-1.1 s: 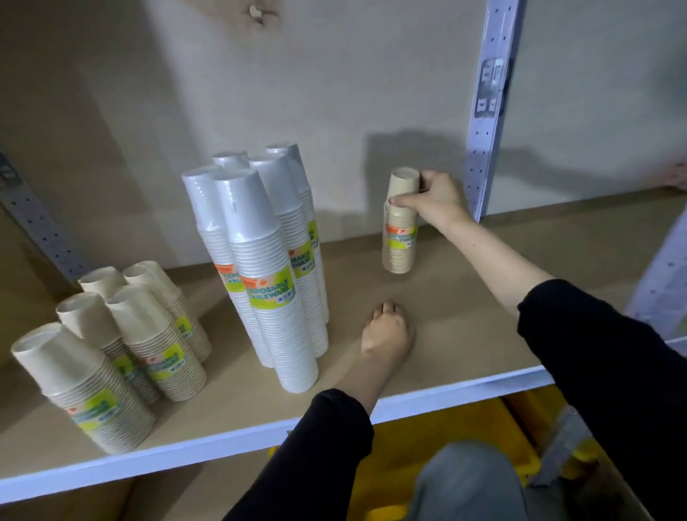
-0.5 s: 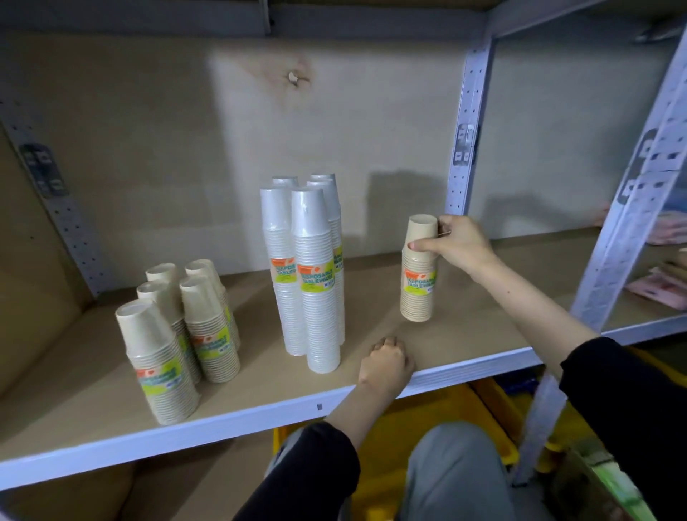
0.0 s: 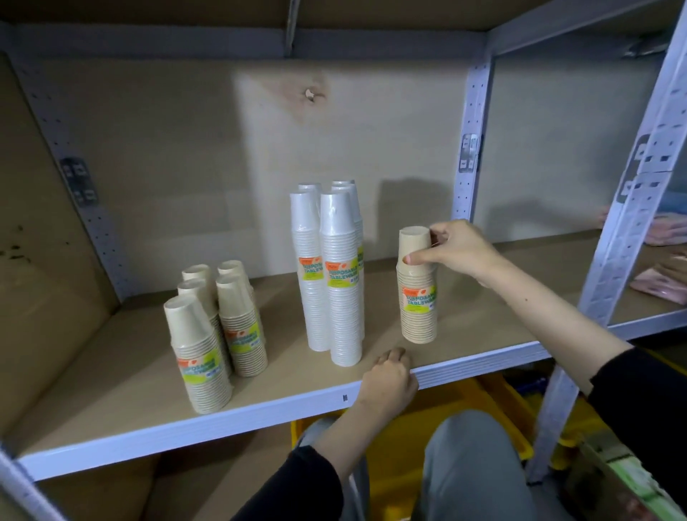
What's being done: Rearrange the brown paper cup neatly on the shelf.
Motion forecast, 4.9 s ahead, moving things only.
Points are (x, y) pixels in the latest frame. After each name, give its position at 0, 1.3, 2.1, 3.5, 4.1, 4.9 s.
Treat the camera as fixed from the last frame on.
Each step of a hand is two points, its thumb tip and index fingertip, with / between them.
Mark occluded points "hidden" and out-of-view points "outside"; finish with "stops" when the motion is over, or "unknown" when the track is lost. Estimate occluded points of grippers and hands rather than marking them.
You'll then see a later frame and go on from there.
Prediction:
short stack of brown paper cups: (418, 286) (242, 340) (234, 349) stops
left hand: (409, 370)/(403, 355) (225, 427)/(230, 408) (167, 371)/(170, 368) (225, 416)/(219, 358) (225, 413)/(220, 362) (215, 426)/(201, 366)
right hand: (403, 261)/(414, 256) (226, 312)/(242, 298) (226, 344)/(249, 311) (219, 410)/(252, 343) (215, 417)/(259, 341) (243, 416)/(266, 349)

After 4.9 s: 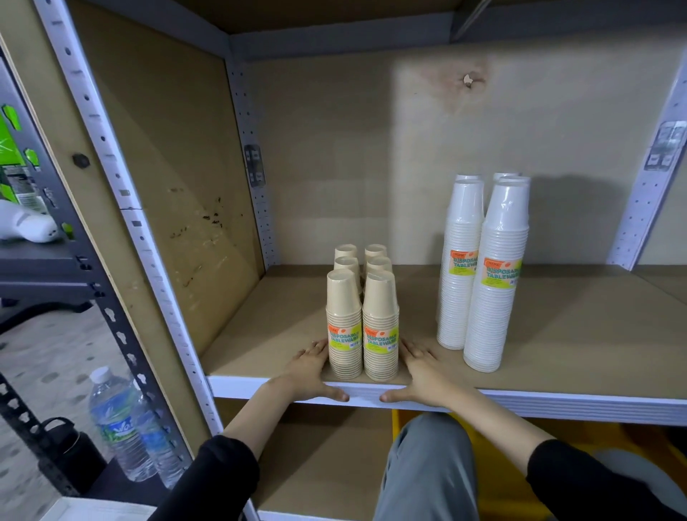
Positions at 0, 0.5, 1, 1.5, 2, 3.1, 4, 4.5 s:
left hand: (348, 395)/(336, 337) (373, 403)/(377, 383) (477, 385)/(431, 333) (480, 376)/(430, 323) (482, 371)/(436, 322) (483, 366)/(445, 306) (476, 368)/(438, 308) (474, 364)/(433, 318)
right hand: (376, 393)/(395, 335) (439, 382)/(432, 372) (496, 382)/(522, 354) (496, 364)/(507, 324) (482, 370)/(491, 316) (483, 368)/(499, 317) (490, 367)/(499, 324) (501, 365)/(503, 329)

